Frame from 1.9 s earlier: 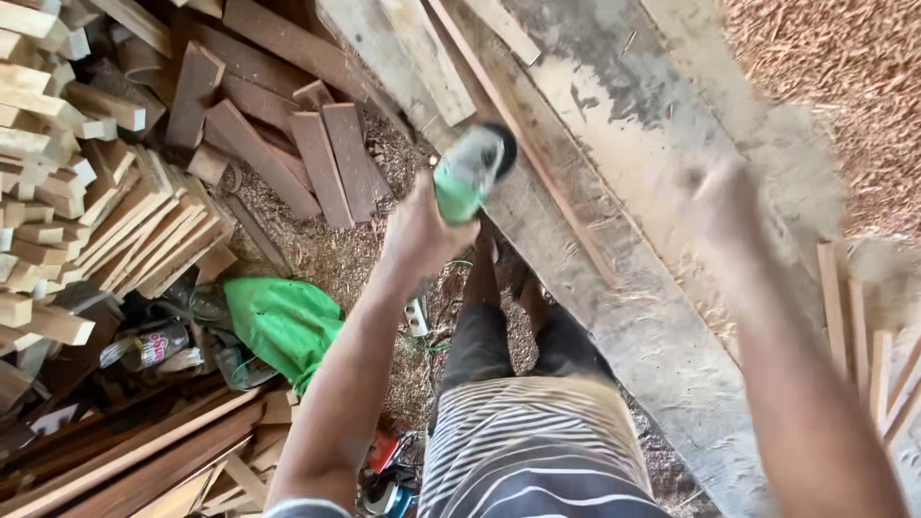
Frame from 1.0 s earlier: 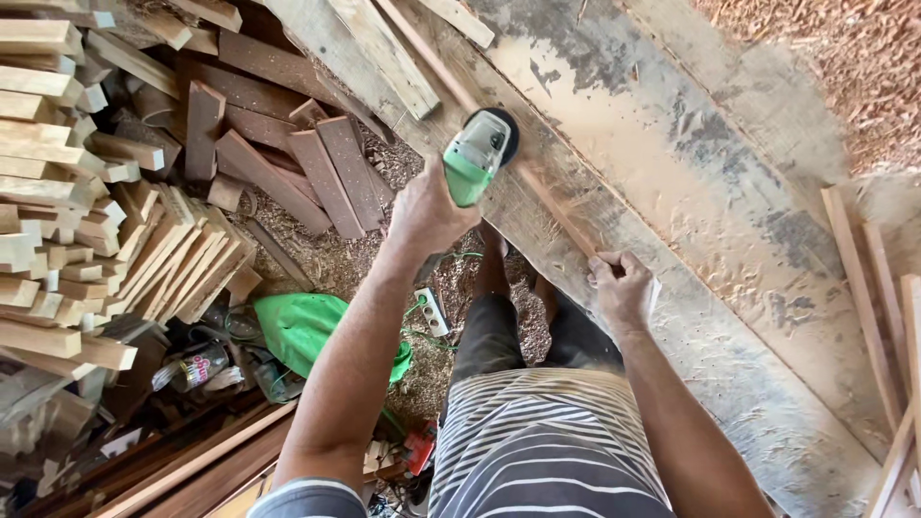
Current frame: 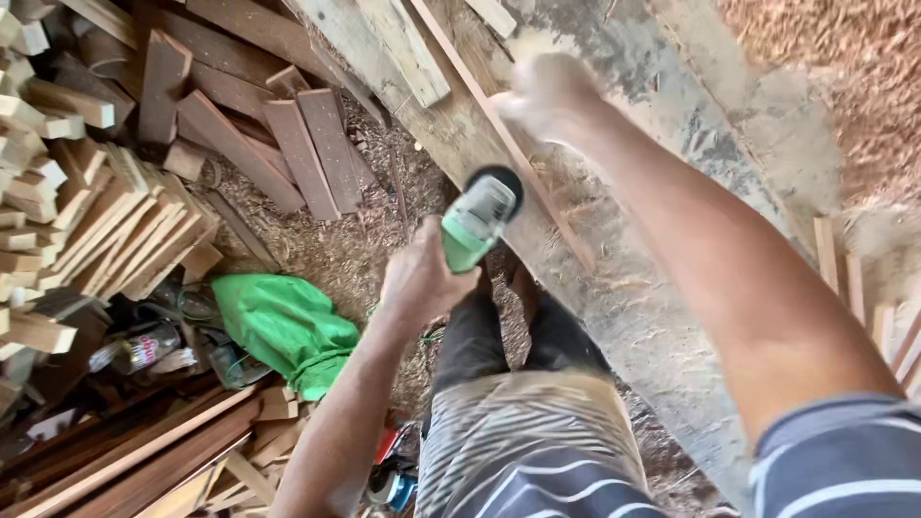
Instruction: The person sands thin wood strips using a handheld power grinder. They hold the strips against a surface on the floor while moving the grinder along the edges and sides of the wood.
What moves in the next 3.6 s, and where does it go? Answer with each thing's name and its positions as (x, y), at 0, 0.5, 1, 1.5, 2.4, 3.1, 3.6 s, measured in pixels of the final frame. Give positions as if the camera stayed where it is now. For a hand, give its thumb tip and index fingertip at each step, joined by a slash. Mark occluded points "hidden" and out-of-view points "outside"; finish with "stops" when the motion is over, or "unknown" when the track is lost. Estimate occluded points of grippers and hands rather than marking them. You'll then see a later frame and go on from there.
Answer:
green angle grinder: (472, 227) (521, 240) (556, 299) (530, 326) (415, 283) (273, 308) (239, 282)
thin wood strip: (489, 112) (482, 102) (490, 118) (489, 112) (489, 112) (489, 112) (520, 116)
left hand: (477, 271)/(442, 235) (507, 281)/(487, 237) (541, 342)/(527, 277) (530, 374)/(508, 320) (471, 324)/(420, 272) (312, 309)/(274, 283) (282, 288)/(255, 265)
right hand: (498, 100)/(530, 114) (480, 118)/(489, 127) (489, 117)/(492, 123) (485, 120)/(510, 126) (511, 377)/(467, 377) (571, 278)/(600, 271) (615, 297)/(617, 288)

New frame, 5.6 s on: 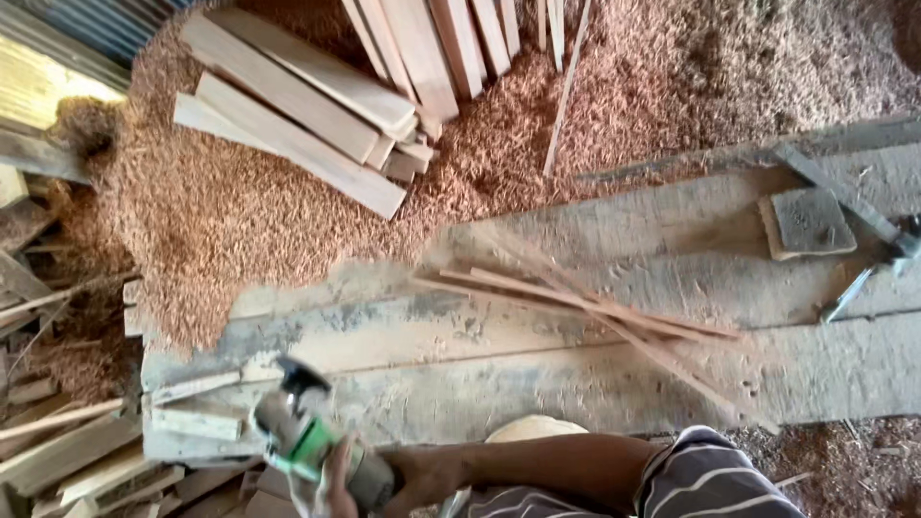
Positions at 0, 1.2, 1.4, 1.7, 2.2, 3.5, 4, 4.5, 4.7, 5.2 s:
green angle grinder: (309, 446) outside outside outside outside outside stops
thin wood strip: (604, 305) (581, 296) (504, 295) (406, 367) (384, 381) (381, 386) (375, 397) (364, 397) stops
right hand: (384, 510)/(370, 476) (690, 340)/(696, 347) (609, 357)/(606, 363) (438, 414)/(431, 396) (404, 425)/(400, 416) (412, 426)/(410, 418) (401, 443)/(404, 433) (387, 435)/(389, 428) (387, 435)/(391, 427) (394, 430)/(392, 424)

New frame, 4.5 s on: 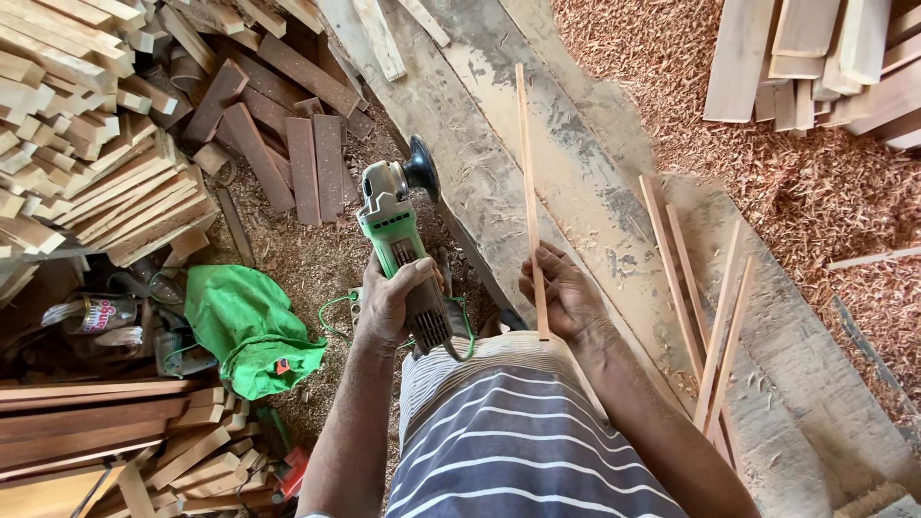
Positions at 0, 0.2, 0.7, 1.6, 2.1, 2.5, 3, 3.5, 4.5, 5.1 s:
green angle grinder: (396, 237) (395, 237) (394, 236) (308, 173) (252, 117) (263, 96) (345, 117) (357, 123) (338, 106) (368, 101)
thin wood strip: (530, 201) (529, 202) (532, 200) (494, 215) (466, 182) (475, 185) (475, 185) (475, 185) (495, 228) (488, 237)
left hand: (434, 262)/(417, 251) (434, 263)/(417, 252) (430, 261)/(413, 250) (327, 190)/(352, 190) (276, 136)/(278, 134) (294, 117)/(297, 108) (374, 121)/(359, 107) (399, 114)/(367, 87) (353, 130)/(333, 113) (365, 126)/(352, 99)
right hand: (539, 252)/(536, 247) (537, 252)/(535, 248) (541, 255)/(535, 247) (541, 300)/(547, 288) (517, 267)/(520, 258) (461, 237)/(468, 228) (403, 229)/(401, 232) (410, 229)/(405, 232) (552, 315)/(559, 318) (540, 318)/(550, 327)

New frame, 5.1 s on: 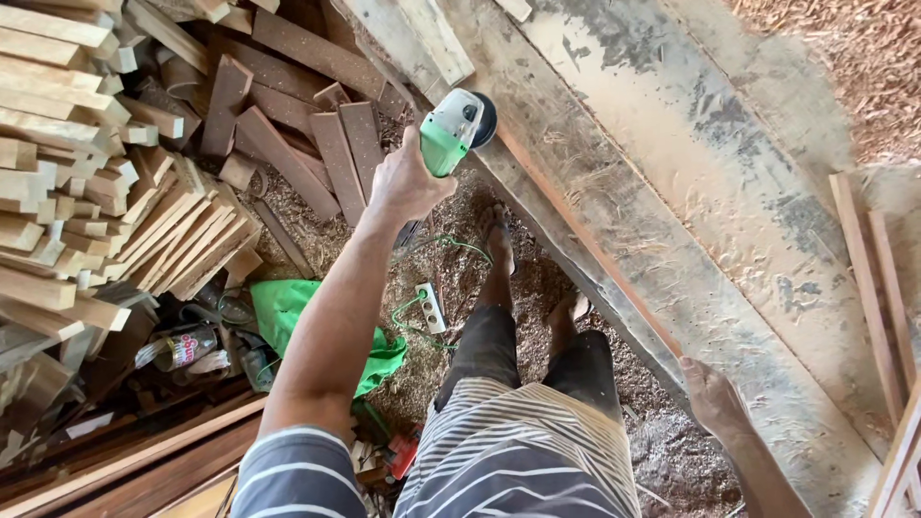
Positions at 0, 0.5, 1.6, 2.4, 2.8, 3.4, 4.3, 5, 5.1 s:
green angle grinder: (445, 141) (478, 188) (483, 177) (523, 221) (450, 137) (514, 230) (558, 275) (448, 216) (435, 184)
thin wood strip: (587, 242) (583, 240) (584, 241) (584, 241) (586, 238) (585, 238) (578, 232) (573, 175) (545, 133)
left hand: (448, 179)/(422, 141) (470, 230)/(454, 181) (475, 219)/(459, 164) (518, 271)/(502, 224) (456, 176)/(427, 140) (501, 264)/(486, 224) (539, 313)/(529, 270) (467, 259)/(435, 229) (455, 227)/(422, 196)
right hand: (686, 362)/(689, 358) (684, 364)/(687, 363) (682, 362)/(679, 368) (687, 361)/(686, 359) (689, 361)/(687, 361) (681, 364)/(676, 376) (677, 364)/(671, 371) (673, 295)/(685, 300) (645, 256)/(658, 256)

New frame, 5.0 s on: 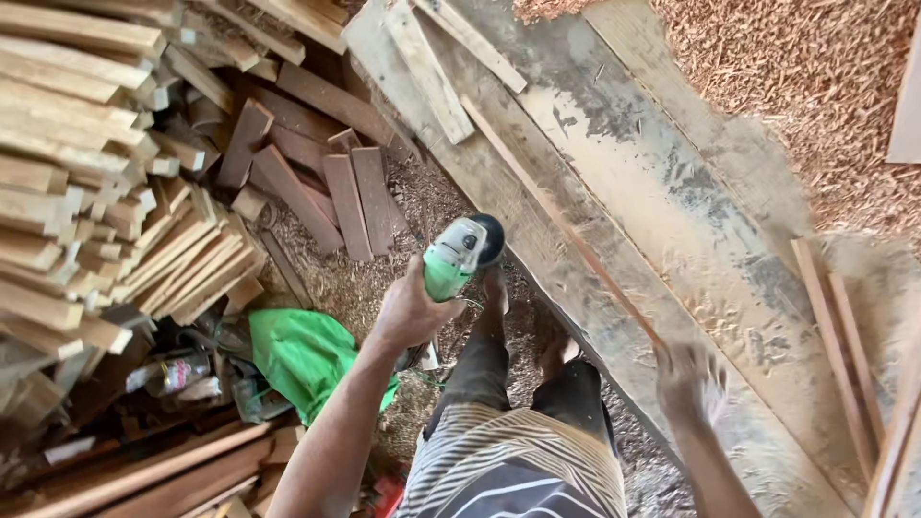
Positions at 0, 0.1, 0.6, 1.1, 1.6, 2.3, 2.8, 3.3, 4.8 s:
green angle grinder: (449, 263) (438, 235) (450, 129) (480, 157) (536, 224) (451, 118) (528, 212) (517, 203) (555, 283)
thin wood strip: (566, 227) (541, 187) (515, 150) (520, 165) (515, 150) (513, 145) (512, 141) (519, 149) (516, 162)
left hand: (464, 303)/(437, 275) (455, 274)/(427, 244) (456, 167)/(431, 139) (480, 193)/(461, 162) (524, 255)/(513, 220) (456, 159)/(434, 127) (520, 248)/(502, 206) (521, 243)/(495, 212) (543, 319)/(528, 271)
right hand: (656, 345)/(668, 351) (630, 307)/(642, 307) (618, 285)/(628, 275) (612, 290)/(616, 291) (609, 282)/(615, 281) (611, 285)/(615, 284) (613, 278)/(619, 277) (610, 276)/(617, 275) (520, 163)/(520, 167)

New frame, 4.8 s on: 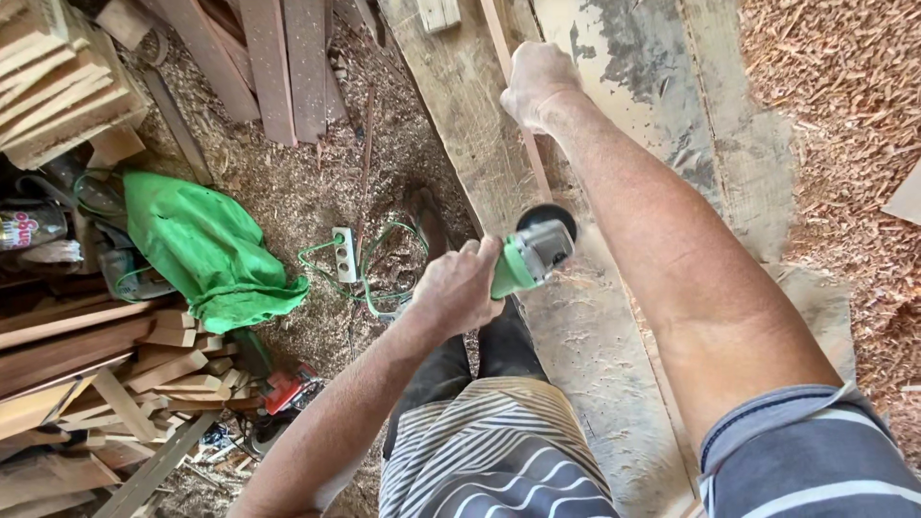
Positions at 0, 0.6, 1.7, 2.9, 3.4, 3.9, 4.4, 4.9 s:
green angle grinder: (521, 263) (505, 342) (446, 141) (406, 231) (328, 143) outside outside (476, 93)
thin wood strip: (515, 94) (517, 96) (514, 192) (544, 184) outside (514, 52) (514, 65) (505, 43)
left hand: (496, 301)/(493, 241) (481, 371)/(480, 332) (445, 198)/(420, 143) (426, 285)/(386, 231) (360, 197)/(310, 153) outside (404, 10)/outside (450, 139)/(445, 84)
right hand: (519, 96)/(518, 102) (522, 111)/(524, 110) (546, 330)/(539, 350) (573, 292)/(579, 283) (530, 124)/(538, 113) (590, 255)/(588, 254) (580, 261)/(584, 259) (579, 255)/(586, 250)

